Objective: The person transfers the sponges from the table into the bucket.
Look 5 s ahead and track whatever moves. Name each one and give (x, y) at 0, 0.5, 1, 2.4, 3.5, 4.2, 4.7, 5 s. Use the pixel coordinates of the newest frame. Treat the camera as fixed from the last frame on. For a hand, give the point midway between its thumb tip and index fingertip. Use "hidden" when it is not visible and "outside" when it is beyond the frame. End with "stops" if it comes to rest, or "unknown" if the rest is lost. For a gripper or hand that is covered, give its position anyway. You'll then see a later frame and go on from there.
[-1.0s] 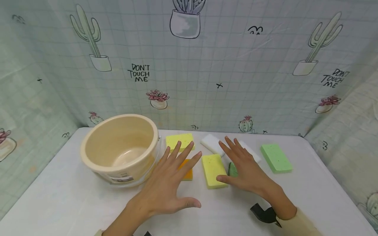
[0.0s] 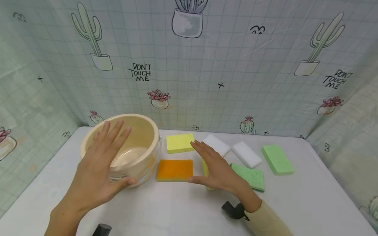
orange sponge: (175, 170) (175, 170) (175, 170) (175, 169) (184, 154) (179, 139) (148, 131) (133, 134)
left hand: (130, 154) (103, 137) (94, 133) (91, 138) stops
right hand: (188, 161) (181, 164) (183, 168) (186, 171) (197, 158) (193, 141) (163, 133) (149, 134)

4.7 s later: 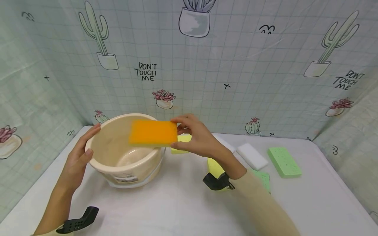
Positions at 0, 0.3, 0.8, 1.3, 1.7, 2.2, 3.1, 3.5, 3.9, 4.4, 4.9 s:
orange sponge: (154, 132) (139, 135) (126, 134) (126, 133) (126, 134) (129, 141) (134, 157) stops
right hand: (169, 134) (155, 135) (140, 134) (139, 131) (139, 129) (139, 129) (168, 128) (178, 132) (189, 138) (190, 142) (191, 143)

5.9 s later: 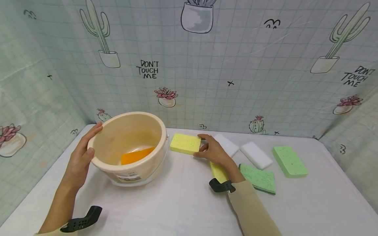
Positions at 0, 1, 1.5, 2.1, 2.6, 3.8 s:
yellow sponge: (185, 144) (186, 144) (187, 139) (185, 127) (182, 115) (136, 125)
right hand: (195, 145) (195, 146) (197, 140) (197, 131) (196, 120) (152, 126)

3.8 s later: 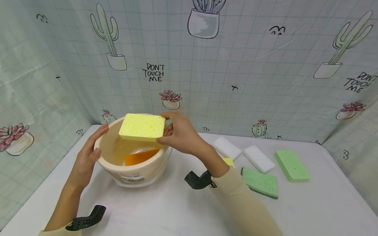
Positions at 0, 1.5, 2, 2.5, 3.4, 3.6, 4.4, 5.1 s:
yellow sponge: (142, 127) (128, 141) (126, 140) (125, 141) (125, 142) (125, 143) (135, 157) (135, 157)
right hand: (157, 128) (141, 140) (137, 140) (134, 141) (134, 143) (136, 138) (137, 138) (145, 135)

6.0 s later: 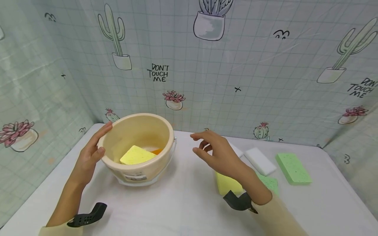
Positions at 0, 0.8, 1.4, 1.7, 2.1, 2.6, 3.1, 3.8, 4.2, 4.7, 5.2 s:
yellow sponge: (228, 180) (228, 180) (228, 180) (228, 180) (229, 177) (229, 177) (220, 175) (217, 174) (216, 174) (216, 174) (214, 167)
right hand: (191, 145) (221, 170) (232, 179) (233, 180) (231, 183) (228, 182) (227, 183) (228, 179) (224, 180) (224, 179) (222, 173)

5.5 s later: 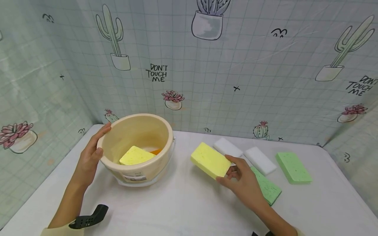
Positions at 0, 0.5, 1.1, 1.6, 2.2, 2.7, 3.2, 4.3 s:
yellow sponge: (211, 161) (203, 151) (185, 137) (161, 135) (143, 134) (134, 136) (130, 139) (127, 141)
right hand: (220, 168) (213, 158) (196, 146) (174, 141) (155, 139) (145, 140) (141, 141) (138, 141)

